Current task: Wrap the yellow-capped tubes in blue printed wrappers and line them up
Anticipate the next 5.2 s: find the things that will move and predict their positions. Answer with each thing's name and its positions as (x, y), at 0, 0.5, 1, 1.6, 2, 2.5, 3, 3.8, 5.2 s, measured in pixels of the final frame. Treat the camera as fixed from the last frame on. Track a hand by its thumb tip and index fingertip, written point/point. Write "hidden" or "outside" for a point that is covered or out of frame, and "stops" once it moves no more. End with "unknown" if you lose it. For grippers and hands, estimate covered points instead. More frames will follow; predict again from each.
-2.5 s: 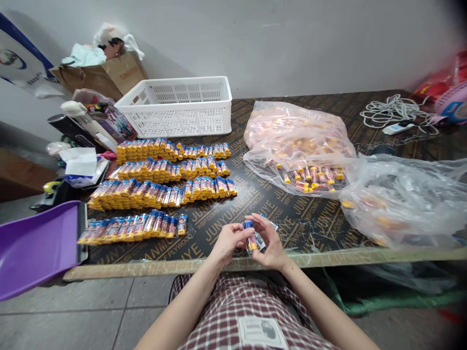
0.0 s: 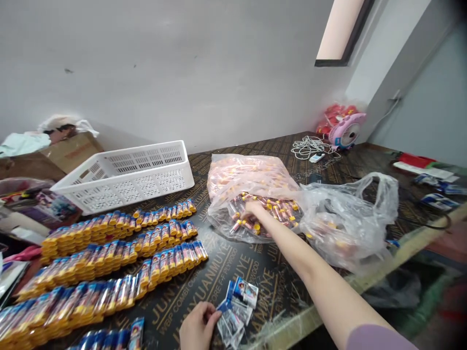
bunch of yellow-capped pink tubes: (254, 211) (284, 258) (289, 266) (295, 268) (293, 274) stops
yellow-capped pink tube: hidden hidden hidden hidden hidden hidden (267, 270) (230, 302) (223, 338)
blue printed wrapper: hidden hidden hidden (224, 305) (221, 306) (217, 300) (217, 303) (205, 297) (223, 327)
left hand: (216, 309)/(216, 319) (215, 311)/(216, 319) (215, 309)/(215, 318) (217, 312)/(215, 322) (222, 313)/(216, 314) (216, 308)/(215, 301) (218, 312)/(217, 317) (204, 302)/(200, 302) (225, 330)/(228, 332)
right hand: (242, 208)/(244, 204) (273, 249)/(270, 236) (228, 227)/(230, 211) (258, 266)/(248, 253) (267, 258)/(260, 247) (274, 217)/(274, 216) (272, 267)/(269, 256) (238, 310)/(239, 295) outside/(218, 306)

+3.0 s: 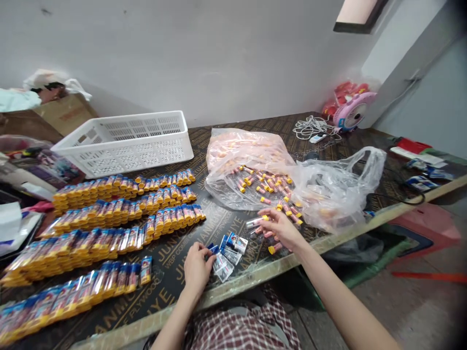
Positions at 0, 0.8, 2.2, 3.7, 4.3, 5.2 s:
yellow-capped pink tube: (258, 222) (224, 243) (217, 265) (157, 268) stops
blue printed wrapper: (214, 250) (203, 244) (217, 260) hidden (158, 264) (158, 264)
yellow-capped pink tube: hidden hidden hidden hidden (249, 226) (219, 244)
blue printed wrapper: hidden hidden hidden hidden (212, 251) (194, 243)
left hand: (214, 254)/(213, 258) (203, 245)/(200, 246) (220, 259)/(222, 263) (180, 254)/(178, 247) (207, 250)/(204, 254) (192, 237)/(191, 242)
right hand: (262, 220)/(260, 214) (231, 249)/(232, 241) (228, 276)/(215, 245) (262, 229)/(256, 224) (251, 229)/(249, 226) (228, 253)/(222, 245)

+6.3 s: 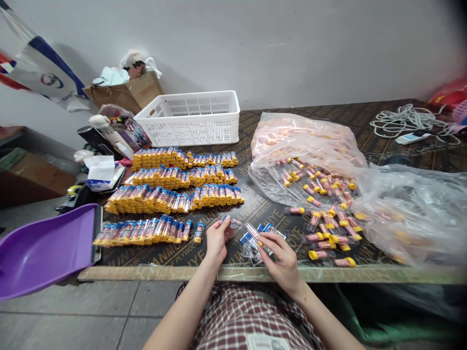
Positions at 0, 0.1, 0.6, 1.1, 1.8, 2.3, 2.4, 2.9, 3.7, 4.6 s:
yellow-capped pink tube: (255, 235) (255, 236) (252, 243) (252, 241) (254, 249) (257, 250) (256, 251) (204, 228) stops
blue printed wrapper: (233, 224) (234, 224) (232, 226) (232, 226) (253, 244) (255, 246) (254, 247) (204, 225) stops
yellow-capped pink tube: (297, 210) (297, 210) (297, 210) (297, 210) (297, 210) (297, 210) (297, 210) (295, 211) (286, 229) (268, 233)
blue printed wrapper: hidden hidden hidden hidden hidden hidden hidden hidden (249, 240) (241, 229)
left hand: (232, 217)/(229, 224) (232, 218)/(229, 224) (228, 216)/(230, 224) (229, 218)/(229, 227) (257, 240)/(257, 244) (261, 245)/(256, 248) (262, 245)/(257, 248) (205, 226)/(199, 223) (247, 242)/(242, 240) (241, 226)/(238, 226)
right hand: (263, 248)/(256, 236) (261, 248)/(255, 235) (259, 253)/(251, 244) (258, 254)/(250, 244) (261, 259)/(255, 228) (263, 264)/(256, 232) (262, 265)/(256, 232) (290, 217)/(289, 206) (280, 229)/(280, 224) (272, 240)/(269, 231)

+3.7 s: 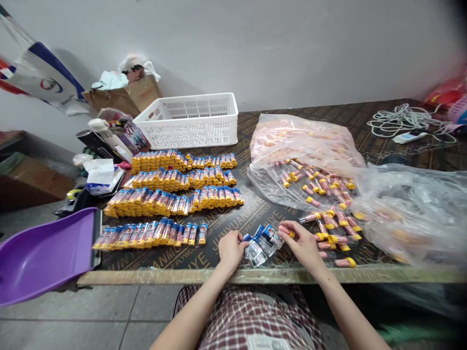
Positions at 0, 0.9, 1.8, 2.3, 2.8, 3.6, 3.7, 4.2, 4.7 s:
yellow-capped pink tube: (286, 230) (268, 235) (247, 241) (253, 242) (254, 250) (253, 249) (249, 247) (225, 240) (207, 235)
blue printed wrapper: (250, 242) (241, 231) (234, 227) (251, 236) (253, 246) (252, 245) (248, 242) (225, 236) (207, 232)
left hand: (247, 244)/(242, 242) (241, 228)/(238, 228) (244, 227)/(240, 228) (258, 241)/(255, 241) (259, 242)/(258, 245) (258, 242)/(255, 247) (251, 238)/(246, 242) (215, 228)/(210, 222) (247, 243)/(246, 244)
right hand: (280, 231)/(280, 225) (272, 242)/(268, 232) (261, 254)/(250, 245) (259, 253)/(259, 225) (263, 263)/(252, 232) (259, 263)/(254, 229) (256, 263)/(255, 226) (314, 221)/(306, 212) (295, 221)/(293, 215)

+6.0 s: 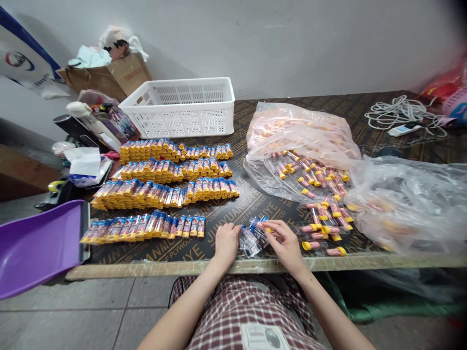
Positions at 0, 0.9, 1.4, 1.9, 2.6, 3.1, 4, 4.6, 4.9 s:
yellow-capped pink tube: (265, 227) (259, 226) (248, 232) (253, 243) (251, 244) (208, 224) stops
blue printed wrapper: (246, 234) (233, 219) (238, 221) (251, 239) (249, 239) (209, 221) stops
yellow-capped pink tube: hidden hidden hidden hidden (307, 229) (305, 224) (281, 225) (260, 229) (251, 231)
blue printed wrapper: hidden hidden hidden hidden hidden hidden (243, 230) (235, 220) (236, 221)
left hand: (240, 231)/(241, 231) (230, 212)/(229, 218) (243, 221)/(237, 216) (257, 236)/(256, 239) (256, 235)/(253, 239) (213, 221)/(207, 214) (240, 232)/(239, 231) (231, 211)/(230, 218) (230, 211)/(228, 219)
right hand: (267, 231)/(260, 225) (267, 235)/(261, 224) (259, 242)/(250, 228) (261, 257)/(251, 226) (258, 257)/(254, 223) (293, 227)/(288, 218) (272, 225)/(276, 221) (266, 241)/(265, 232) (260, 243)/(256, 233)

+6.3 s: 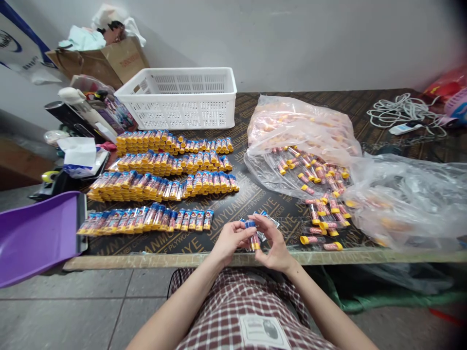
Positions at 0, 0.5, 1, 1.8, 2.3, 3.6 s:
yellow-capped pink tube: (252, 236) (203, 215) (202, 217) stops
blue printed wrapper: (251, 232) (204, 212) (203, 214) stops
yellow-capped pink tube: hidden hidden (307, 230) (285, 223) (273, 222) (248, 234)
blue printed wrapper: hidden hidden hidden (246, 228) (246, 224) (239, 218)
left hand: (258, 229)/(252, 232) (212, 214)/(201, 207) (218, 209)/(211, 205) (243, 225)/(243, 229) (243, 224)/(242, 223) (249, 219)/(242, 211)
right hand: (257, 249)/(256, 217) (256, 237)/(261, 209) (303, 232)/(296, 226) (284, 223)/(283, 218) (277, 221)/(281, 204) (258, 243)/(258, 215)

